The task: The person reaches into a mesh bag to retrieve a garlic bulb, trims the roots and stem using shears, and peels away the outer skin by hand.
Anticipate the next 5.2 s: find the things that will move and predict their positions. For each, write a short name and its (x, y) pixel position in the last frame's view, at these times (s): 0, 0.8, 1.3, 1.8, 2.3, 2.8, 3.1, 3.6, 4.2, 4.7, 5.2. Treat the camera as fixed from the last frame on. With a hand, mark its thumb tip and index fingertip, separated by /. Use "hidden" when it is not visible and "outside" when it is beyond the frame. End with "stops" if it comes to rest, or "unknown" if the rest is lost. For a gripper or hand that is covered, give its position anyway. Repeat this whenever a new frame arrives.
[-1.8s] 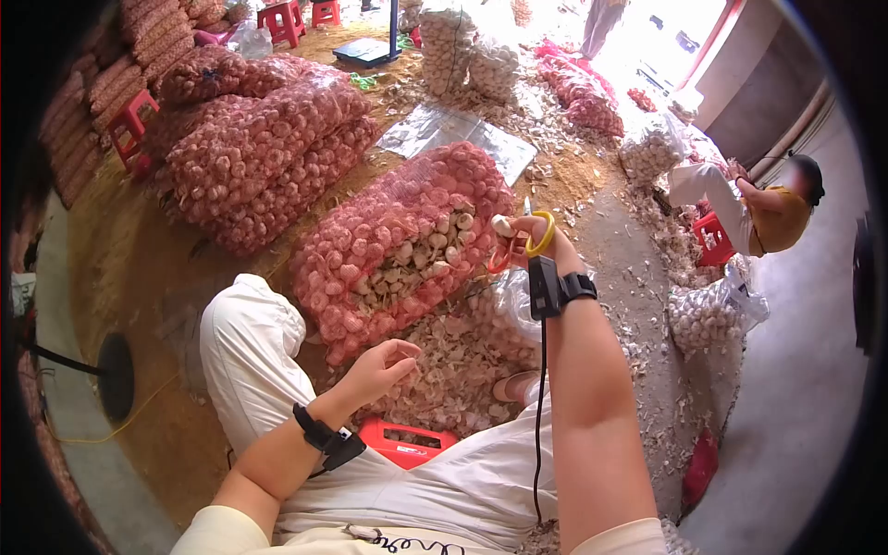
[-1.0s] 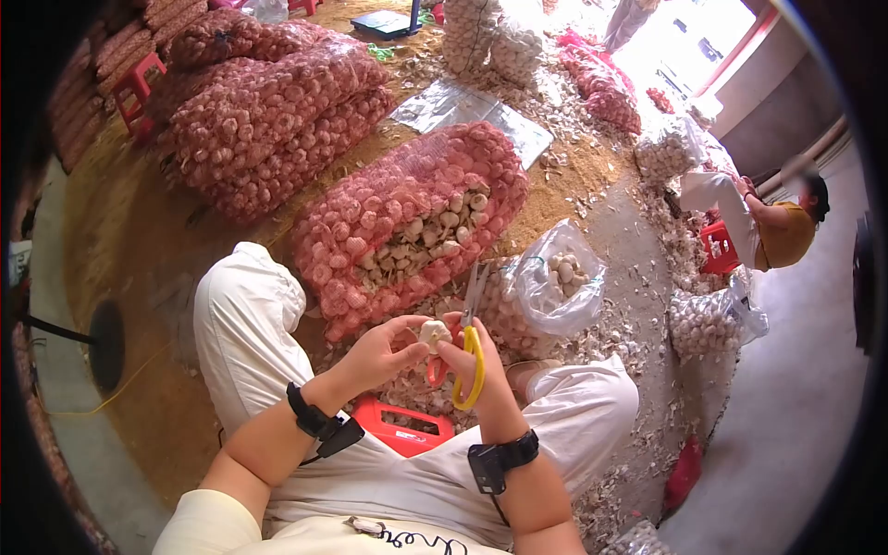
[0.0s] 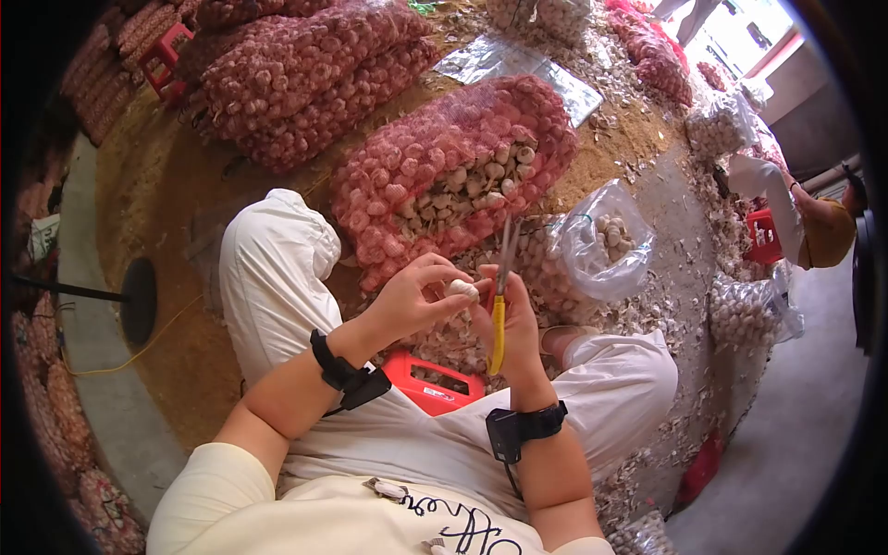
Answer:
shears with red and yellow handles: (498, 300) (510, 300) (512, 297) (514, 295) (508, 300) (506, 298) (510, 300) (517, 302) stops
right hand: (470, 306)/(484, 270) (477, 302)/(494, 270) (478, 300)/(493, 268) (490, 297)/(491, 265) (472, 311)/(486, 268) (468, 312)/(484, 267) (475, 313)/(490, 268) (477, 309)/(499, 267) (489, 300)/(505, 259) stops

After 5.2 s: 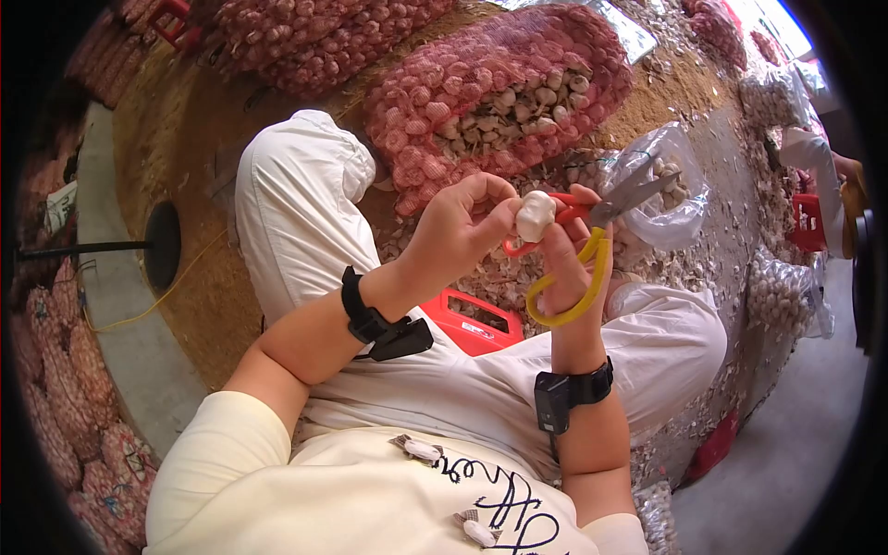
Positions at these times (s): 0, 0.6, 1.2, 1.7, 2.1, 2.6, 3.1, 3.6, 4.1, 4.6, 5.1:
shears with red and yellow handles: (588, 229) (555, 247) (568, 237) (558, 260) (557, 232) (583, 230) (596, 231) (579, 230) (569, 233) (557, 242) (562, 241)
small white garlic bulb: (534, 215) (518, 216) (523, 224) (527, 232) (533, 223) (559, 226) (561, 229) (545, 230) (540, 231) (538, 232) (547, 230)
left hand: (514, 209)/(515, 203) (477, 201)/(477, 196) (467, 178)/(481, 172) (506, 218)/(503, 225) (517, 220)/(506, 229) (527, 227)/(515, 225) (534, 240)/(522, 222) (533, 240)/(549, 216) (526, 228)/(528, 207) (528, 219)/(526, 217) (527, 234)/(530, 220)
right hand: (550, 224)/(573, 187) (541, 228)/(540, 201) (551, 248)/(580, 217) (541, 239)/(554, 198) (516, 242)/(538, 200) (554, 226)/(567, 199) (588, 225)/(569, 194) (540, 244)/(552, 197) (524, 245)/(545, 198) (517, 249)/(545, 201) (528, 243)/(563, 195)

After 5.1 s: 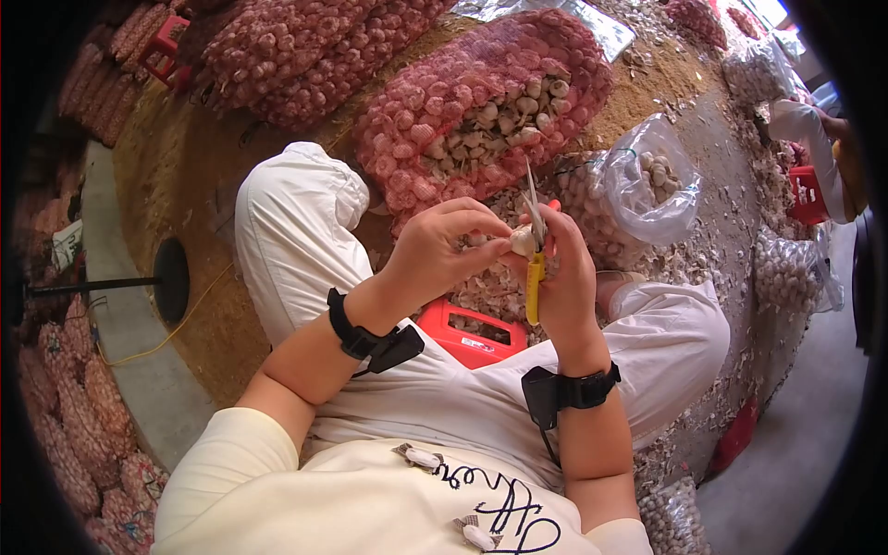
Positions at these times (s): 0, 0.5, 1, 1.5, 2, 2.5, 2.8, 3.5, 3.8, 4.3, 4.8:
shears with red and yellow handles: (537, 250) (528, 255) (527, 257) (521, 253) (506, 253) (539, 260) (549, 253) (551, 246) (559, 241) stops
small white garlic bulb: (522, 241) (511, 247) (510, 249) (507, 253) (510, 248) (513, 243) (505, 224) (520, 242) stops
left hand: (503, 247)/(504, 233) (501, 239)/(500, 222) (508, 245)/(504, 232) (500, 250)/(495, 233) (489, 255)/(486, 242) (508, 258)/(507, 205) (506, 258)/(503, 191) (510, 263)/(512, 221) (505, 259)/(509, 236) (498, 250)/(501, 233) (495, 246)/(495, 235)
right hand: (505, 255)/(532, 205) (499, 262)/(520, 210) (503, 262)/(520, 211) (502, 266)/(516, 207) (502, 278)/(493, 216) (498, 263)/(527, 207) (503, 255)/(537, 201) (553, 234)/(529, 206) (547, 233)/(534, 204) (533, 233)/(534, 209) (523, 234)/(541, 213)

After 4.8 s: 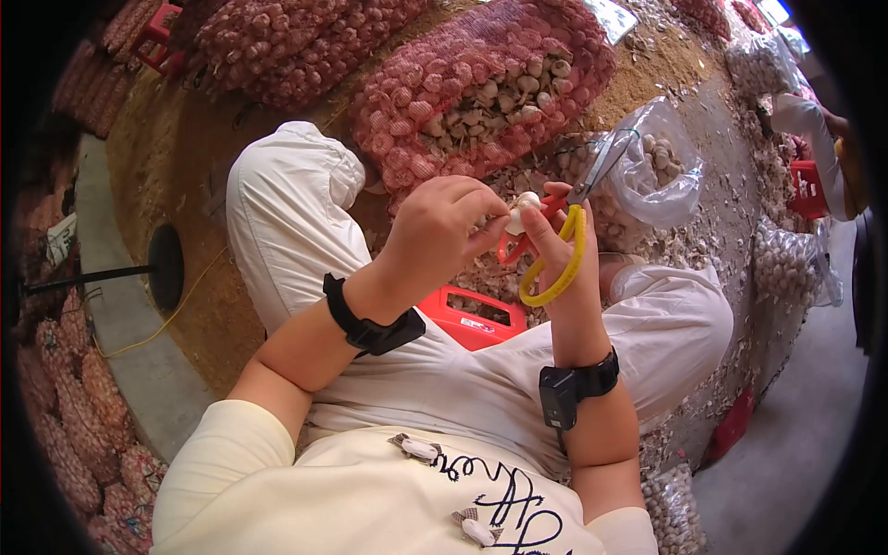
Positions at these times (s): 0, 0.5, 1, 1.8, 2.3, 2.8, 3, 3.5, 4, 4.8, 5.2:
shears with red and yellow handles: (569, 216) (565, 215) (565, 213) (571, 216) (596, 219) (645, 198) (658, 196) (653, 180) (665, 191) (678, 205) (677, 198)
small white garlic bulb: (524, 212) (527, 210) (521, 214) (515, 216) (571, 197) hidden hidden hidden hidden hidden hidden
left hand: (498, 221)/(499, 209) (480, 192)/(481, 180) (491, 207)/(491, 192) (505, 228)/(520, 194) (492, 201)/(494, 175) (476, 208)/(472, 201) (443, 174)/(442, 172) (438, 134)/(446, 109) (443, 144)/(454, 129) (449, 148)/(451, 132) (459, 89)/(467, 113)
right hand: (528, 209)/(546, 188) (549, 204)/(539, 181) (538, 219)/(538, 173) (530, 234)/(540, 169) (587, 197)/(580, 185) (662, 182)/(640, 174) (681, 181)/(652, 166) (670, 163)/(648, 155) (675, 176)/(656, 164) (686, 189)/(671, 175) (683, 182)/(666, 165)

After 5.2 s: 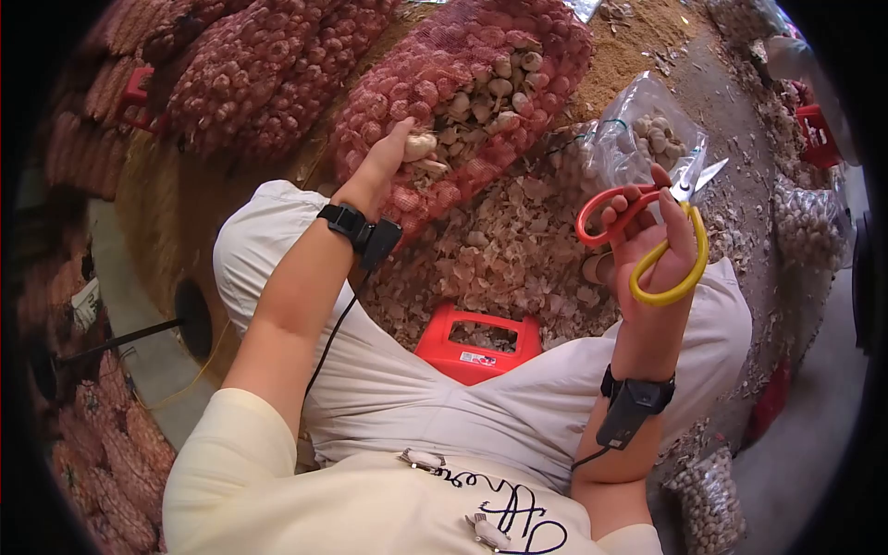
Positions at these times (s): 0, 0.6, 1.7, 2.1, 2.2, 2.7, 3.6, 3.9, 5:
shears with red and yellow handles: (665, 215) (516, 262) (481, 295) (480, 293) (480, 293) (475, 296) (516, 265) (524, 264) (514, 271)
large garlic bulb with stem: (418, 146) (445, 260) (395, 232) (429, 246) (432, 245) (448, 242) (455, 274) stops
left hand: (413, 122)/(429, 143) (405, 224)/(464, 235) (346, 216)/(413, 210) (393, 219)/(435, 224) (399, 217)/(437, 225) (440, 217)/(440, 232) (415, 256)/(480, 236) (465, 291)/(468, 236) (450, 274)/(462, 232)
right hand: (669, 196)/(649, 172) (468, 281)/(491, 214) (451, 329)/(472, 256) (447, 312)/(469, 260) (448, 308)/(464, 268) (452, 292)/(463, 305) (484, 274)/(483, 233) (489, 272)/(497, 228) (480, 284)/(482, 241)

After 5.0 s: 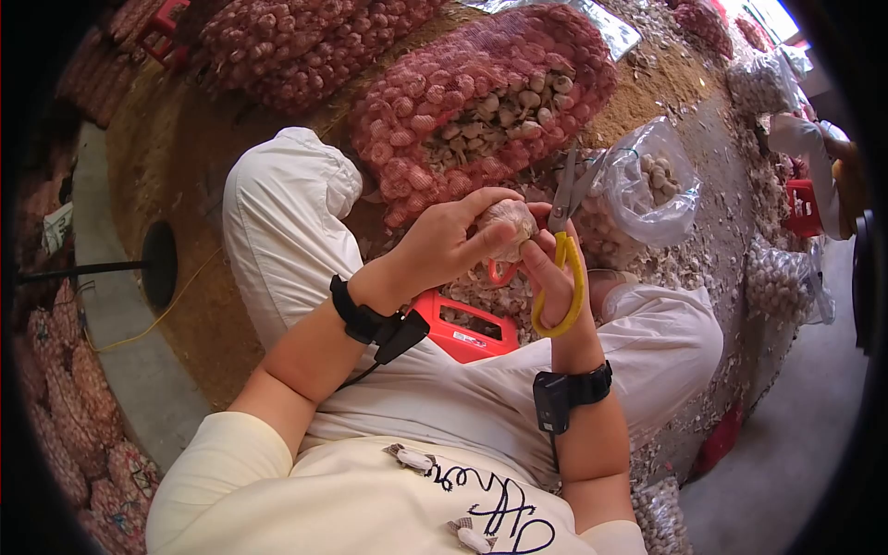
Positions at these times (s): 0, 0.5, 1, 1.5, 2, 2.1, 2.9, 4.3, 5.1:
shears with red and yellow handles: (555, 239) (562, 235) (568, 233) (557, 235) (554, 234) (556, 233) (558, 232) (523, 237) (505, 259)
large garlic bulb with stem: (506, 229) (511, 229) (514, 235) (515, 236) (514, 239) (516, 235) (517, 235) (454, 186) (460, 192)
left hand: (507, 226)/(512, 198) (487, 200)/(491, 212) (514, 242)/(509, 210) (512, 220)/(522, 219) (518, 241)/(534, 212) (520, 242)/(534, 211) (483, 203)/(487, 212) (482, 227)/(474, 154) (492, 220)/(465, 161)
right hand: (525, 244)/(528, 209) (532, 245)/(539, 201) (542, 230)/(543, 200) (539, 229)/(529, 207) (541, 227)/(526, 207) (543, 226)/(528, 207) (522, 245)/(534, 207) (497, 270)/(518, 210) (480, 264)/(500, 233)

